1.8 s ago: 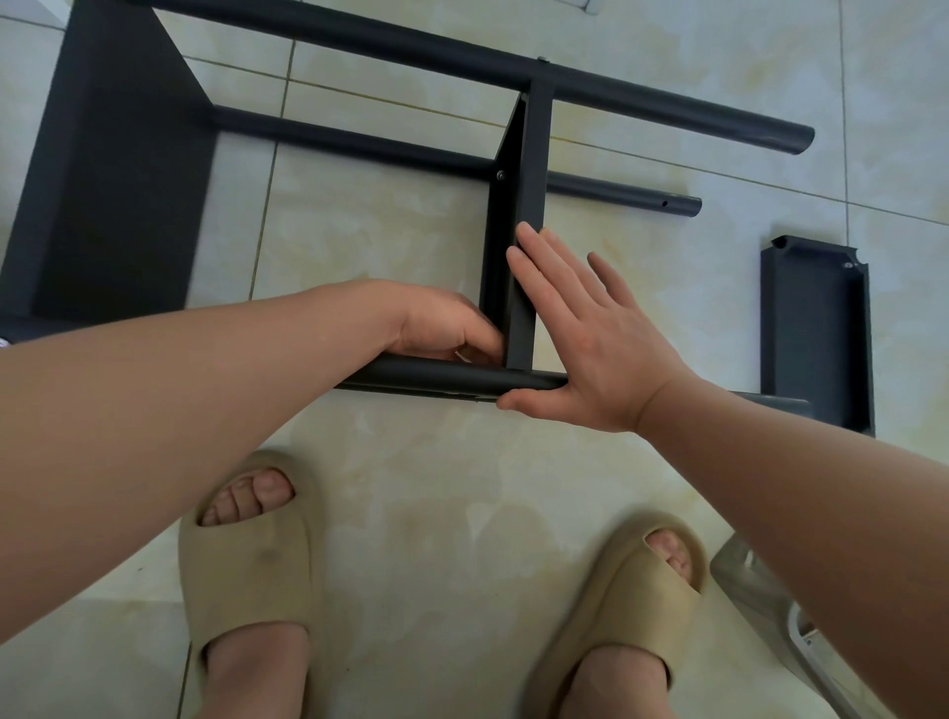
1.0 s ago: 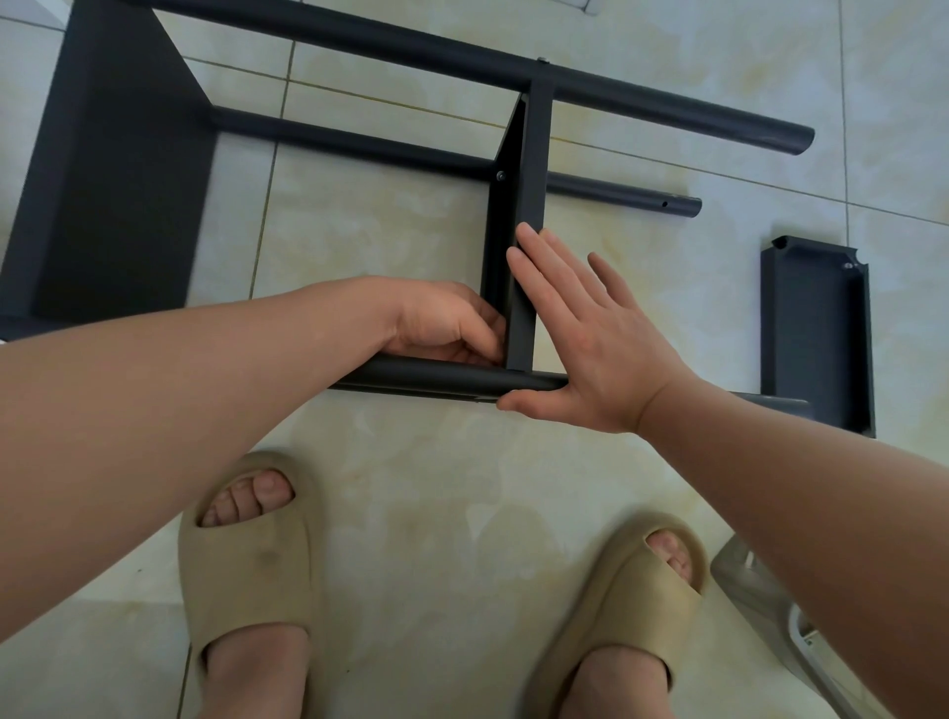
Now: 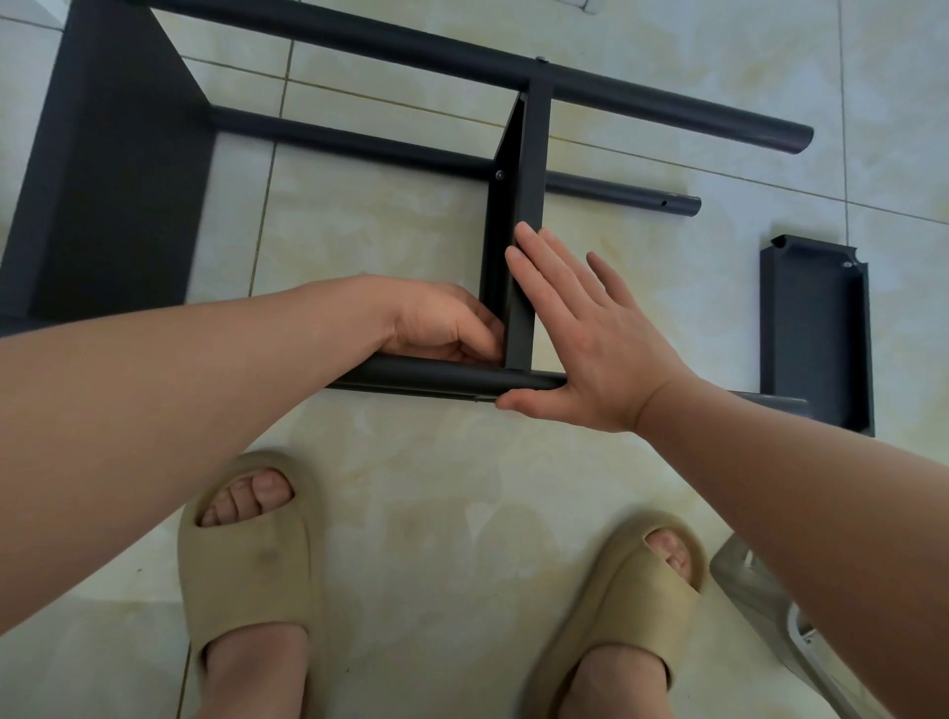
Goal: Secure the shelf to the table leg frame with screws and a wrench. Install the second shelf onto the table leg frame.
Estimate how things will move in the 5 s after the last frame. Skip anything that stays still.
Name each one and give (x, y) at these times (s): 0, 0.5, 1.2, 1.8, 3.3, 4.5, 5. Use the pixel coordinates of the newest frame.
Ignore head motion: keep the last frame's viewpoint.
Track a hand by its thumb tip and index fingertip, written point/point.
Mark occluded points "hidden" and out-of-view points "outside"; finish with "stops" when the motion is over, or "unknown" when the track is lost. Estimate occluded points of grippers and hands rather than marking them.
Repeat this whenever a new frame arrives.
black metal rack frame with legs and shelves: (513, 212) (511, 212) (478, 275) (512, 191) (527, 70) (387, 58) (387, 58)
left hand: (491, 364)/(505, 367) (488, 340)/(502, 336) (564, 129)/(599, 76) outside unknown
right hand: (493, 393)/(517, 248) (495, 394)/(516, 253) (586, 405)/(594, 392) (728, 369)/(773, 342) unknown

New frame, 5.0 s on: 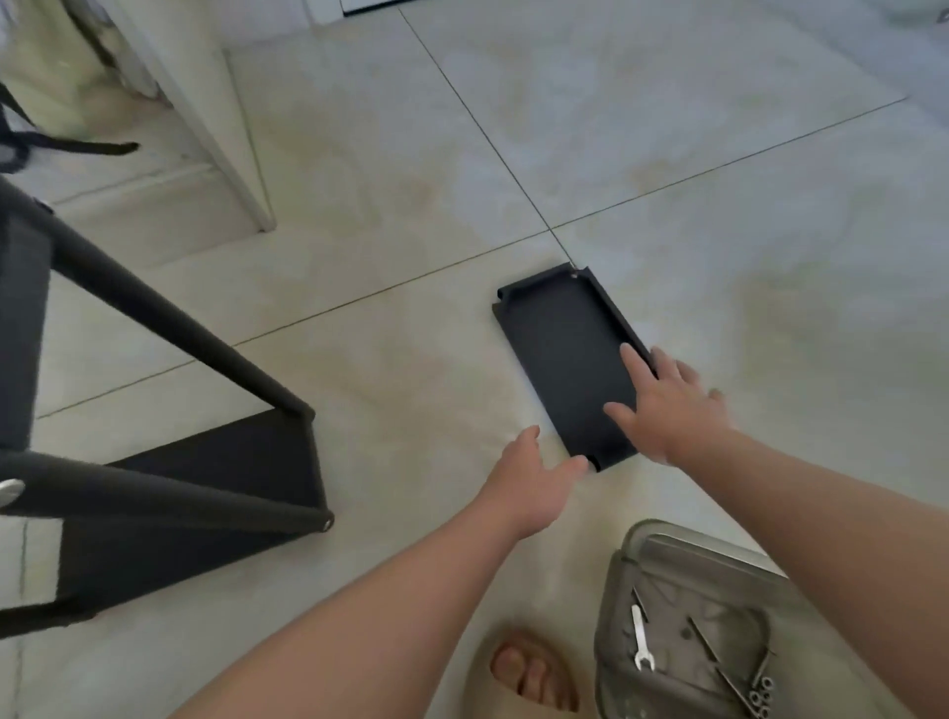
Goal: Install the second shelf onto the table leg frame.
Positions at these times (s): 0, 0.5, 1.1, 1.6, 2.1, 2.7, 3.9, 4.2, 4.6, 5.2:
black tray-shaped shelf panel: (578, 363) (581, 374) (564, 593) hidden hidden hidden hidden hidden hidden hidden
left hand: (582, 452)/(530, 419) (571, 432)/(553, 428) (397, 600)/(402, 582) unknown
right hand: (606, 396)/(629, 339) (608, 380)/(654, 377) (627, 480)/(622, 496) unknown

